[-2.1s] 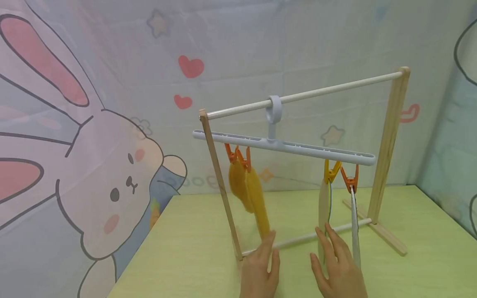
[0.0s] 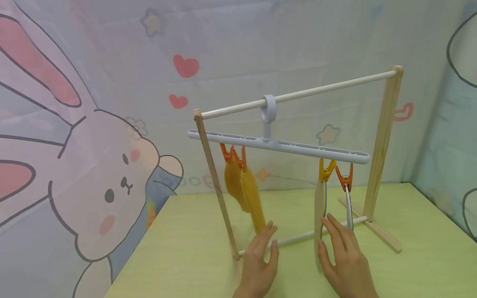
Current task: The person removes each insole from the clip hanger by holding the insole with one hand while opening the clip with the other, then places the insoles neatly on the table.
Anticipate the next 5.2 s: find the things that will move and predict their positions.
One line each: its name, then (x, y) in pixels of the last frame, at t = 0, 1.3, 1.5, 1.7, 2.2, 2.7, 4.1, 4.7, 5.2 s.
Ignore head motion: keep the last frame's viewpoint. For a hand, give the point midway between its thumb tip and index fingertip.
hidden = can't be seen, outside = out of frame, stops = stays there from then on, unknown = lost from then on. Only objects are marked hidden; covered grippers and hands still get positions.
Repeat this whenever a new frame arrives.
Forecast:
left hand: (274, 229) (271, 220) (272, 218) (273, 216) (275, 212) (281, 210) (295, 209) (301, 208) (306, 208)
right hand: (315, 224) (317, 215) (316, 213) (315, 212) (314, 210) (316, 207) (320, 192) (323, 187) (322, 184)

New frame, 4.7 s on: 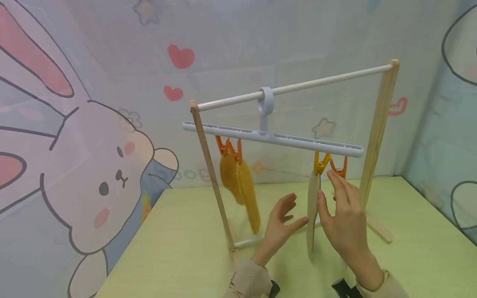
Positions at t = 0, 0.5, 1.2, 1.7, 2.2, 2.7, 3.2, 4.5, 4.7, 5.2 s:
left hand: (296, 201) (301, 201) (303, 200) (303, 198) (303, 194) stops
right hand: (318, 180) (317, 178) (317, 174) (317, 168) (318, 162) (316, 155) (313, 153) (314, 140) stops

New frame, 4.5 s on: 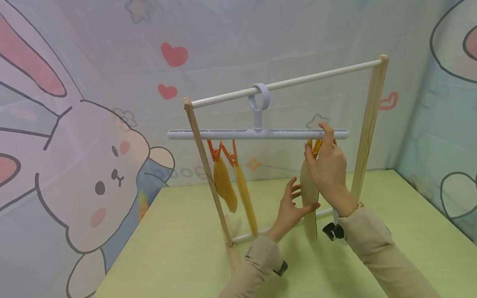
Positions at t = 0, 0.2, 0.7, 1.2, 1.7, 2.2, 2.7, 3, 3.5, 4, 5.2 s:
blue and beige insole: (309, 198) (309, 199) (309, 198) (309, 199) (309, 201) (307, 200) (307, 202) (306, 202) (306, 205) (303, 206) (301, 205)
left hand: (301, 187) (300, 187) (300, 188) (299, 188) (298, 190) (296, 189) (296, 190) (295, 192) (295, 193) stops
right hand: (308, 135) (308, 135) (309, 134) (308, 134) (306, 135) (310, 132) (311, 132) (313, 134) (316, 139) (322, 143) (323, 161)

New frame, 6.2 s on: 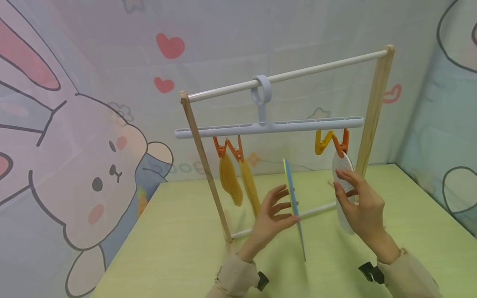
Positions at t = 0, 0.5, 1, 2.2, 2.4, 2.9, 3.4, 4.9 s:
blue and beige insole: (294, 207) (275, 198) (255, 190) (185, 187) (181, 188) (166, 189) (176, 190) hidden
left hand: (289, 198) (270, 191) (250, 184) (184, 176) (179, 175) (159, 174) (167, 178) unknown

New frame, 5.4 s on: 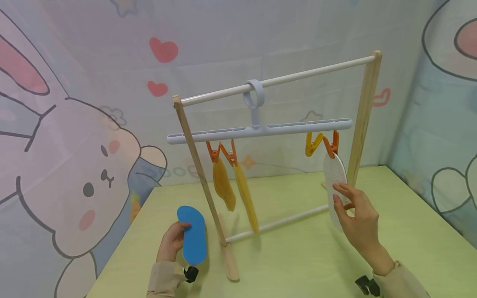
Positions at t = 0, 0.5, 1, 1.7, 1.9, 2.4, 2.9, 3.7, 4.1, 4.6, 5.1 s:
blue and beige insole: (194, 234) (196, 237) (199, 242) stops

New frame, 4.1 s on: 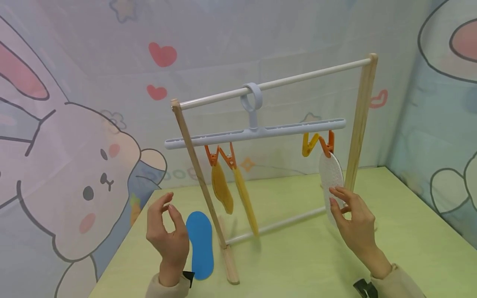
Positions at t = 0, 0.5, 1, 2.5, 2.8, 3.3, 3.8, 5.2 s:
left hand: (173, 196) (196, 201) (218, 200) (270, 198) (275, 194) (283, 191) (290, 190) (302, 190)
right hand: (326, 192) (323, 191) (322, 191) (338, 181) (340, 178) (340, 170) (337, 163) (331, 146)

